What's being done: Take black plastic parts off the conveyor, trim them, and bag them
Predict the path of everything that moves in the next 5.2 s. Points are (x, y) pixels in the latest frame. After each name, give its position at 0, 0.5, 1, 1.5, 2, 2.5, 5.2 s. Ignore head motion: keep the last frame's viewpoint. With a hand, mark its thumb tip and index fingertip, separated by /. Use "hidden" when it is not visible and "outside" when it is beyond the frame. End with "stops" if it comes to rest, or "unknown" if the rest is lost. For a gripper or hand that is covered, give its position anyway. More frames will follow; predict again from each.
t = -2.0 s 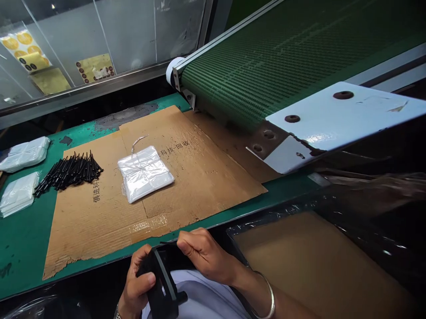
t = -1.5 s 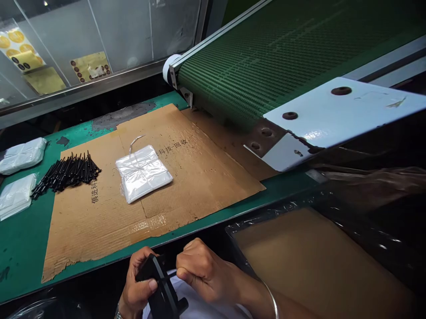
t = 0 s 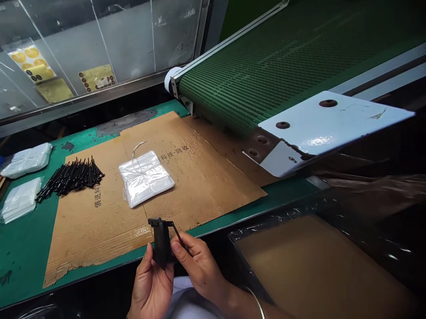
black plastic part: (162, 242) (163, 244) (155, 267) (149, 266) (154, 268) (152, 283) (157, 219)
thin black trimming stick: (180, 238) (182, 242) (174, 255) (170, 257) (167, 258) (170, 235) hidden
left hand: (155, 243)/(155, 234) (155, 245)/(157, 239) (155, 246)/(152, 228) (151, 248)/(149, 228) (147, 253)/(146, 229) (150, 261)/(160, 240) (143, 241)/(148, 233)
right hand: (172, 242)/(176, 257) (172, 245)/(177, 261) (181, 257)/(186, 274) (169, 283)/(178, 290) (169, 255)/(176, 273) (172, 236)/(178, 253) (138, 187)/(139, 189)

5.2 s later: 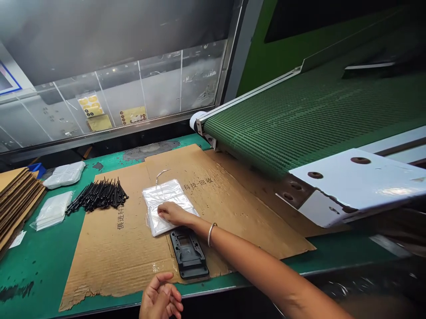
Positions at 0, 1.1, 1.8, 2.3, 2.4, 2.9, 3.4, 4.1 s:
black plastic part: (188, 254) (188, 254) (188, 254) (188, 254) (188, 254) (188, 254) (188, 254) (201, 265)
clear plastic bag: (166, 204) (167, 240) (180, 252) (187, 256) (189, 259) (178, 262) (172, 259) (157, 257)
left hand: (166, 278)/(171, 270) (161, 232)/(161, 227) (157, 247)/(158, 242) (181, 268)/(184, 283) (172, 260)/(174, 271) (179, 271)/(166, 261) (159, 261)/(163, 249) (140, 254)/(142, 248)
right hand: (160, 215)/(160, 217) (160, 223)/(161, 226) (195, 267)/(200, 274) (183, 286)/(202, 291) (185, 273)/(203, 285) (186, 266)/(182, 272) (180, 265)/(174, 270) (215, 269)/(215, 280)

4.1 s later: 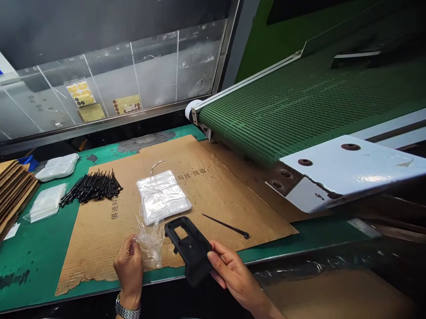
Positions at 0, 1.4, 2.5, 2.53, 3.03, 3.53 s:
black plastic part: (190, 249) (167, 246) (164, 262) (164, 261) (167, 265) (137, 248)
clear plastic bag: (150, 244) (160, 239) (167, 264) (167, 264) (172, 270) (151, 261)
left hand: (134, 241)/(136, 235) (165, 262)/(168, 248) (146, 246)/(146, 240) (149, 247)/(148, 241) (148, 264)/(153, 250) (137, 245)/(136, 238)
right hand: (203, 252)/(203, 262) (181, 241)/(183, 236) (180, 256)/(179, 248) (180, 257)/(180, 247) (180, 257)/(179, 250) (184, 279)/(185, 295)

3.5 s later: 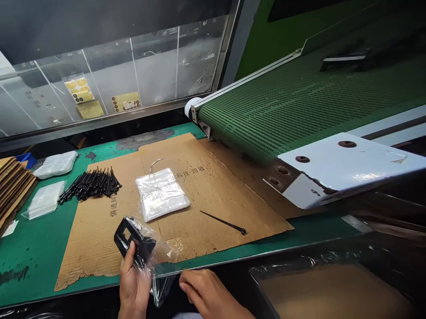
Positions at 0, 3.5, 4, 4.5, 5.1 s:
black plastic part: (344, 61) outside (199, 220) (158, 253) (163, 251)
thin black trimming stick: (223, 222) hidden hidden (227, 222) (197, 254)
right hand: (182, 274)/(183, 289) (390, 24)/(386, 30) (215, 246)/(203, 237) (221, 224)/(218, 220) (199, 256)/(197, 271)

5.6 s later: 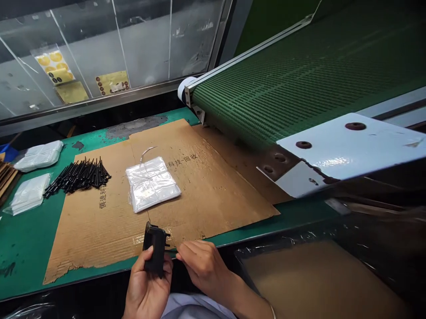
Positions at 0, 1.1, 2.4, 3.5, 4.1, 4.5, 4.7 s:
black plastic part: (155, 249) (162, 264) (160, 276) (158, 290) (167, 254) (163, 272) (164, 276)
thin black trimming stick: (178, 257) (179, 263) (183, 247) (194, 282) (185, 266) (180, 257) (176, 250)
left hand: (153, 249)/(151, 246) (165, 257)/(164, 243) (162, 266)/(158, 242) (149, 274)/(150, 254) (152, 241)/(160, 231) (156, 252)/(154, 235) (158, 255)/(156, 234)
right hand: (178, 250)/(184, 267) (176, 266)/(188, 278) (183, 244)/(187, 262) (199, 282)/(199, 301) (171, 285)/(177, 277) (183, 248)/(186, 269) (176, 244)/(178, 263)

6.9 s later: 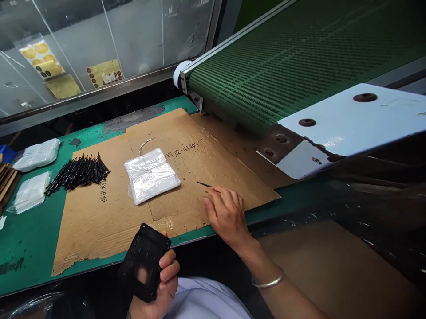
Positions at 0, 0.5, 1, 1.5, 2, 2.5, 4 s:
black plastic part: (144, 263) (164, 225) (166, 232) (166, 232) (166, 232) (166, 232) (166, 213)
clear plastic bag: hidden hidden (152, 174) (145, 178) (163, 230) (158, 228) (157, 221)
left hand: (155, 248)/(158, 244) (170, 257)/(176, 246) (154, 232)/(155, 219) (142, 198)/(140, 186) (135, 212)/(135, 220) (145, 222)/(143, 235) (148, 219)/(143, 226)
right hand: (205, 201)/(203, 193) (167, 211)/(161, 208) (148, 190)/(148, 189) (135, 160)/(140, 168) (146, 222)/(154, 223) (165, 231)/(179, 236) (169, 213)/(165, 216)

